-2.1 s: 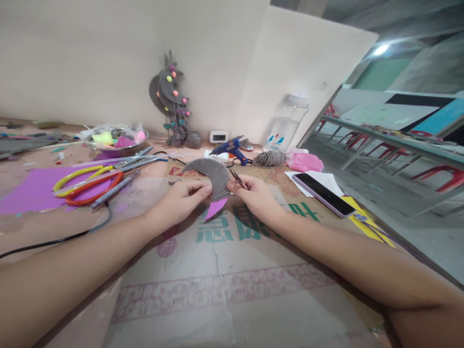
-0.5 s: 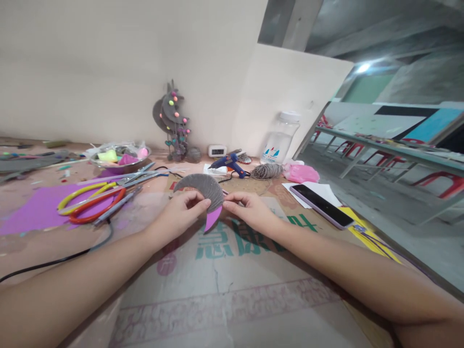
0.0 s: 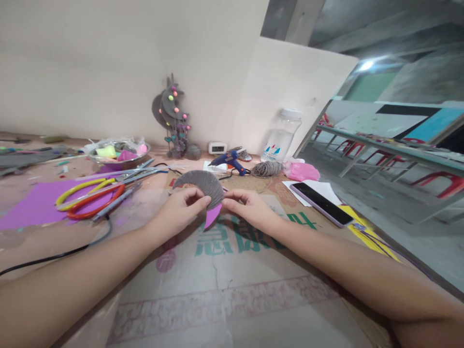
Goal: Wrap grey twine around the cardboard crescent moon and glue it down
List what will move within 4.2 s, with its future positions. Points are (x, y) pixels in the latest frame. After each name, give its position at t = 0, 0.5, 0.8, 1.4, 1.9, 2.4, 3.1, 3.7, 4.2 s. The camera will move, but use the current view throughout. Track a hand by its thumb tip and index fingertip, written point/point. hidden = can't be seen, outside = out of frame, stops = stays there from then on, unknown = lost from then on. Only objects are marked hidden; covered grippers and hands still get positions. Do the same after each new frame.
small pink thread snips: (226, 191) (227, 191) (228, 194) (241, 176) (229, 194) (231, 194) (228, 202) (223, 202) (240, 176)
right hand: (222, 202)/(220, 205) (225, 197)/(224, 210) (232, 189)/(227, 190) (247, 180)/(237, 174) (232, 195)/(230, 190) (235, 198)/(222, 185) (229, 205)/(224, 198) (228, 203)/(225, 199) (243, 180)/(236, 178)

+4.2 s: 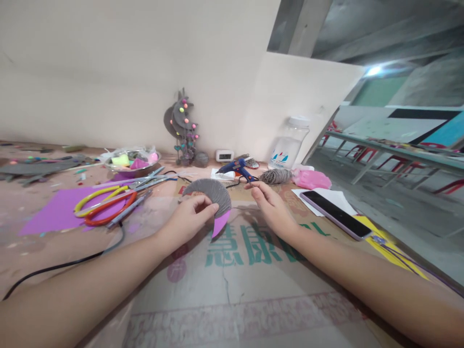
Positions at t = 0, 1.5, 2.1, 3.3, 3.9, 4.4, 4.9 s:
twine-wrapped cardboard crescent moon: (219, 194) (221, 198) (217, 193) (206, 187) (205, 187) (200, 186) (195, 185)
small pink thread snips: (249, 186) (251, 196) stops
blue hot glue gun: (236, 166) (236, 166) (236, 166) (236, 166) (236, 167) (261, 163) (250, 211)
left hand: (218, 205)/(211, 218) (220, 206)/(213, 220) (216, 202)/(208, 215) (209, 193)/(209, 206) (210, 192)/(206, 205) (207, 193)/(203, 201) (205, 191)/(203, 198)
right hand: (252, 189)/(245, 187) (232, 207)/(233, 215) (232, 210)/(230, 214) (251, 184)/(250, 184) (236, 175)/(239, 172) (250, 175)/(246, 174) (243, 221)/(246, 218)

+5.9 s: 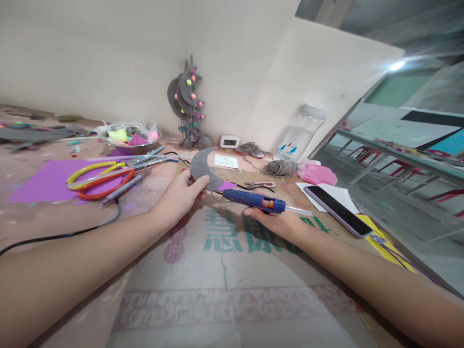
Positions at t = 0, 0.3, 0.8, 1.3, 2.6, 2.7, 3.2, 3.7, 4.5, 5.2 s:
twine-wrapped cardboard crescent moon: (201, 167) (201, 167) (200, 166) (199, 167) (200, 166) (200, 166) (202, 166) (200, 167) (214, 177) (217, 181)
blue hot glue gun: (252, 199) (252, 199) (254, 197) (256, 195) (276, 168) (287, 157) (241, 150) stops
left hand: (212, 177)/(206, 183) (211, 177)/(206, 183) (211, 177)/(207, 183) (211, 176)/(208, 181) (211, 175)/(207, 180) (212, 175)/(207, 180) (215, 175)/(208, 182) (212, 175)/(206, 181) (228, 204)/(222, 194) (228, 203)/(217, 198)
right hand: (243, 209)/(251, 208) (244, 209)/(251, 209) (247, 206)/(253, 206) (248, 202)/(252, 204) (272, 173)/(263, 191) (282, 163)/(267, 178) (238, 155)/(240, 158) (255, 169)/(254, 170) (245, 192)/(243, 197) (244, 196)/(243, 202)

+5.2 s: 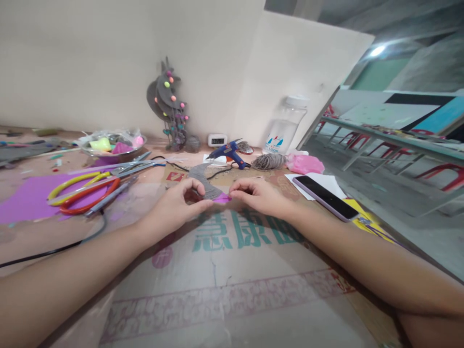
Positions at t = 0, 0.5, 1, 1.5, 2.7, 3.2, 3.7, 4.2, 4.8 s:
twine-wrapped cardboard crescent moon: (202, 181) (205, 183) (205, 181) (198, 176) (200, 180) (201, 187) (201, 190) stops
left hand: (213, 202)/(203, 198) (214, 206)/(203, 201) (213, 201)/(202, 200) (203, 191)/(194, 190) (207, 189)/(205, 176) (193, 177)/(198, 193) (205, 187)/(203, 193) (203, 183)/(202, 192) (201, 182)/(201, 191)
right hand: (231, 193)/(231, 199) (231, 193)/(234, 198) (231, 194)/(232, 199) (231, 184)/(236, 196) (225, 195)/(230, 204) (221, 205)/(225, 217) (222, 205)/(223, 215) (224, 197)/(230, 209) (221, 205)/(217, 200)

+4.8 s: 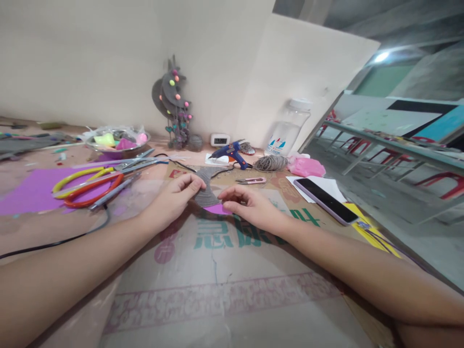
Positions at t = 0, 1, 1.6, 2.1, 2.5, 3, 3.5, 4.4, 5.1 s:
twine-wrapped cardboard crescent moon: (205, 191) (204, 187) (204, 176) (210, 181) (208, 179) (207, 173) (214, 182) (214, 181) (209, 179)
left hand: (205, 181)/(205, 190) (199, 177)/(203, 187) (196, 172)/(196, 186) (205, 180)/(200, 181) (207, 178)/(201, 170) (204, 174)/(203, 174) (208, 178)/(205, 194) stops
right hand: (224, 204)/(219, 199) (233, 188)/(233, 195) (232, 190)/(236, 201) (242, 180)/(238, 186) (239, 180)/(239, 185) (226, 192)/(221, 192) (228, 189)/(230, 198) (230, 184)/(228, 190) (230, 185)/(230, 192)

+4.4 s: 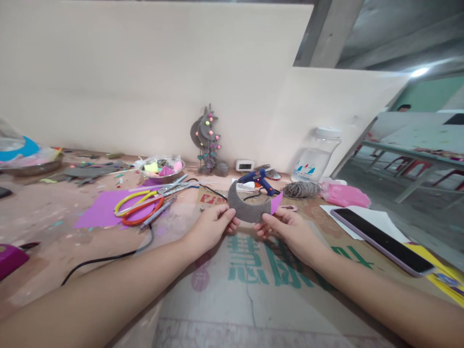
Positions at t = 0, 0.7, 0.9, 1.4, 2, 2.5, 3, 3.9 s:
twine-wrapped cardboard crescent moon: (245, 210) (241, 208) (240, 208) (237, 207) (233, 203) (233, 203) (235, 206) (230, 198)
left hand: (240, 209)/(238, 223) (241, 209)/(236, 222) (245, 214)/(239, 218) (244, 212)/(239, 219) (243, 214)/(244, 216) (241, 213)/(240, 218) (249, 215)/(245, 222) (240, 206)/(238, 213)
right hand: (261, 214)/(259, 220) (262, 216)/(261, 222) (259, 218)/(260, 226) (267, 210)/(266, 219) (269, 213)/(273, 217) (268, 216)/(257, 213) (261, 221)/(262, 225) (263, 219)/(267, 224)

